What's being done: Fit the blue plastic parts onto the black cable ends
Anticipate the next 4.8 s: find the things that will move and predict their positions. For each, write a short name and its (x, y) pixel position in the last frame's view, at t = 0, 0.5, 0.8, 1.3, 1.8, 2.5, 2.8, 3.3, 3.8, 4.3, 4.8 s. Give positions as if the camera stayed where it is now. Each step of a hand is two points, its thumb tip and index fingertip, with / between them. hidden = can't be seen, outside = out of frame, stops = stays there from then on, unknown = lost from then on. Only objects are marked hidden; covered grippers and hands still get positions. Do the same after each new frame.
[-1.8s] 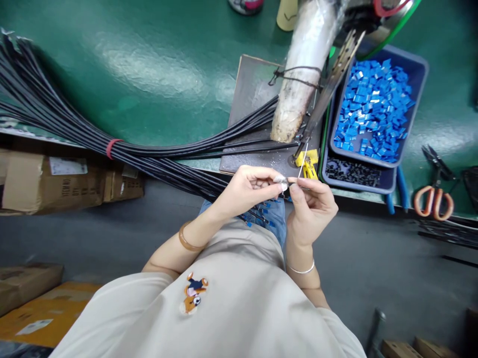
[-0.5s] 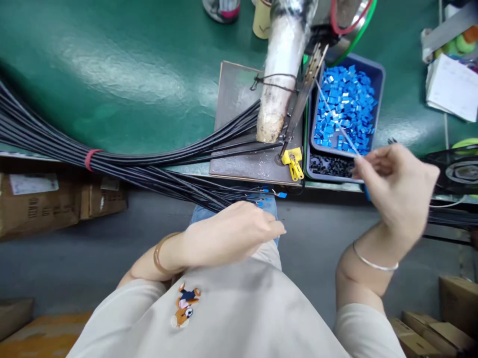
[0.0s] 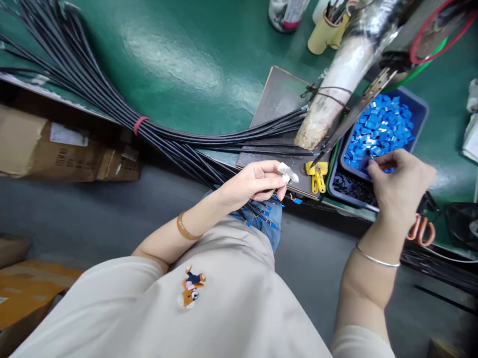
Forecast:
small blue plastic connector: hidden (342, 179) (316, 184) (309, 185) (312, 176) (311, 172) (315, 173) (308, 172) (314, 175) (308, 171) (310, 169)
black cable: (258, 191) (277, 181) (279, 180) (279, 179) (281, 177) (282, 172) (284, 175) (283, 179) (281, 175) (283, 170) (285, 168)
thin silver solder wire: (358, 169) (336, 183) (317, 188) (309, 187) (315, 183) (313, 180) (310, 184) (305, 179) (318, 182) (312, 180) (314, 177)
left hand: (293, 181)/(291, 182) (298, 186)/(294, 186) (295, 187)/(294, 187) (299, 184)/(295, 184) (301, 183)/(297, 185) (303, 178)/(298, 180) (302, 183)/(297, 185) (303, 184)/(297, 185) (301, 179)/(295, 180) (304, 177)/(296, 177) (305, 173)/(298, 175)
right hand: (368, 164)/(374, 164) (339, 184)/(344, 185) (320, 193)/(322, 194) (312, 194)/(315, 196) (318, 190)/(319, 192) (314, 185)/(316, 189) (310, 187)/(313, 183) (304, 187)/(306, 182) (319, 188)/(321, 188) (310, 186)/(313, 189) (312, 182)/(315, 187)

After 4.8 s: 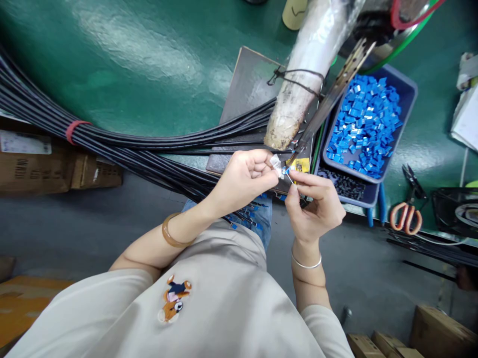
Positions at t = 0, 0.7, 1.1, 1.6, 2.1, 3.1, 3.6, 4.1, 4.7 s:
small blue plastic connector: (287, 171) (286, 169) (287, 172) (287, 170) (282, 175) (282, 188) (281, 188) (285, 180) (288, 173)
black cable: (258, 171) (258, 169) (258, 171) (259, 169) (254, 173) (255, 185) (256, 186) (258, 177) (259, 174)
thin silver solder wire: (291, 179) (289, 178) (290, 178) (289, 180) (288, 185) (281, 191) (284, 181) (286, 175) (287, 177)
left hand: (281, 176)/(272, 179) (280, 174)/(272, 178) (282, 175)/(274, 179) (283, 174)/(277, 177) (275, 180)/(272, 182) (274, 196)/(268, 196) (277, 194)/(270, 196) (277, 185)/(271, 188) (280, 180)/(274, 182)
right hand: (290, 185)/(292, 192) (289, 185)/(292, 192) (291, 184)/(293, 190) (290, 185)/(294, 193) (287, 190)/(291, 194) (282, 193)/(281, 191) (287, 190)/(288, 190) stops

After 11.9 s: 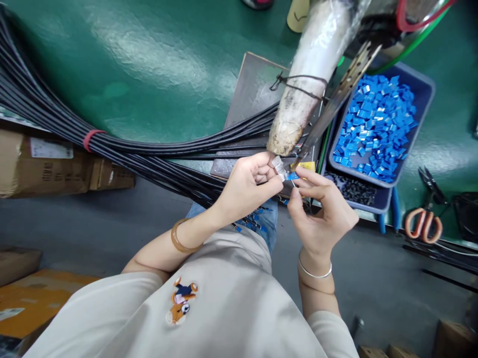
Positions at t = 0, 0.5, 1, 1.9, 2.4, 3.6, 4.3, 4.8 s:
small blue plastic connector: (293, 176) (288, 188) (286, 191) (292, 183) (294, 179) stops
black cable: (264, 175) (262, 186) (261, 189) (264, 181) (266, 178) (263, 174) stops
left hand: (284, 183)/(277, 181) (285, 191)/(279, 191) (283, 196)/(275, 195) (284, 188)/(281, 187) (287, 182)/(284, 181) (285, 185)/(279, 184) (288, 181)/(281, 179) (289, 184)/(280, 182)

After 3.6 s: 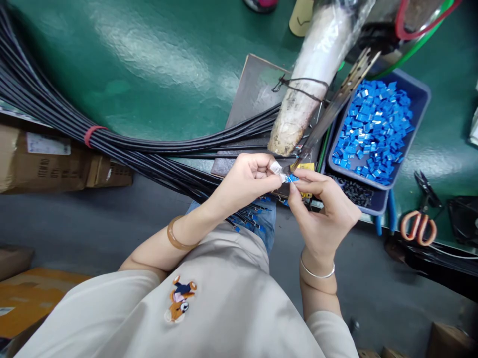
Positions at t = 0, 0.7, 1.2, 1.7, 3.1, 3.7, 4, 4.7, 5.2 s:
small blue plastic connector: (293, 178) (295, 176) (293, 178) (290, 209) (288, 215) (286, 204) (289, 201) (290, 195) (284, 196)
black cable: (263, 174) (263, 171) (264, 174) (260, 211) (257, 210) (252, 204) stops
thin silver solder wire: (290, 179) (289, 179) (290, 180) (323, 180) (303, 211) (305, 178) (311, 172) stops
left hand: (285, 185)/(279, 184) (288, 181)/(281, 179) (289, 184)/(280, 182) (271, 210)/(285, 217) (283, 212)/(280, 210) (274, 208)/(267, 214) (278, 207)/(263, 214) (279, 203)/(269, 206) (277, 203)/(271, 206)
right hand: (294, 188)/(292, 190) (294, 187)/(292, 190) (294, 188)/(293, 190) (336, 218)/(347, 221) (312, 213)/(318, 214) (288, 204)/(293, 205) (288, 205)/(290, 199) (288, 203)/(288, 197) (282, 204)/(286, 197)

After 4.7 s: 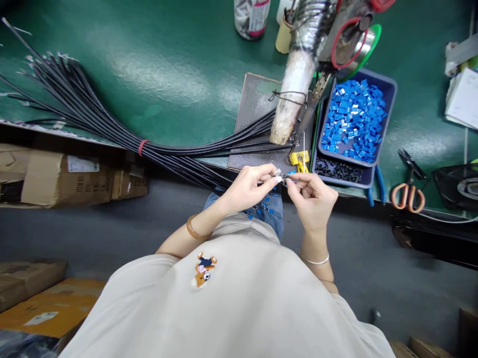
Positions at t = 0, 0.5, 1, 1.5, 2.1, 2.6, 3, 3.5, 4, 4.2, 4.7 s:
small blue plastic connector: (291, 174) (286, 175) (290, 173) (288, 173) (291, 161) (293, 156) (292, 159) (291, 162) (288, 164) (289, 163) (291, 160)
black cable: (263, 181) (262, 183) (264, 183) (262, 175) (266, 164) (267, 159) (266, 161) (267, 167) (266, 167) (266, 166) (267, 162)
thin silver solder wire: (304, 154) (302, 156) (297, 160) (295, 180) (291, 168) (290, 163) (290, 164) (290, 166) (289, 169) (289, 168) (290, 164)
left hand: (283, 180)/(275, 185) (281, 180)/(277, 185) (283, 184)/(284, 182) (284, 175)/(277, 181) (288, 163)/(282, 167) (291, 159)/(285, 163) (289, 162)/(284, 164) (283, 166)/(280, 169) (285, 166)/(279, 172) (287, 165)/(281, 171) (287, 159)/(282, 166)
right hand: (289, 180)/(290, 177) (285, 182)/(288, 176) (287, 179)/(288, 183) (324, 181)/(335, 171) (293, 172)/(295, 176) (295, 168)/(296, 171) stops

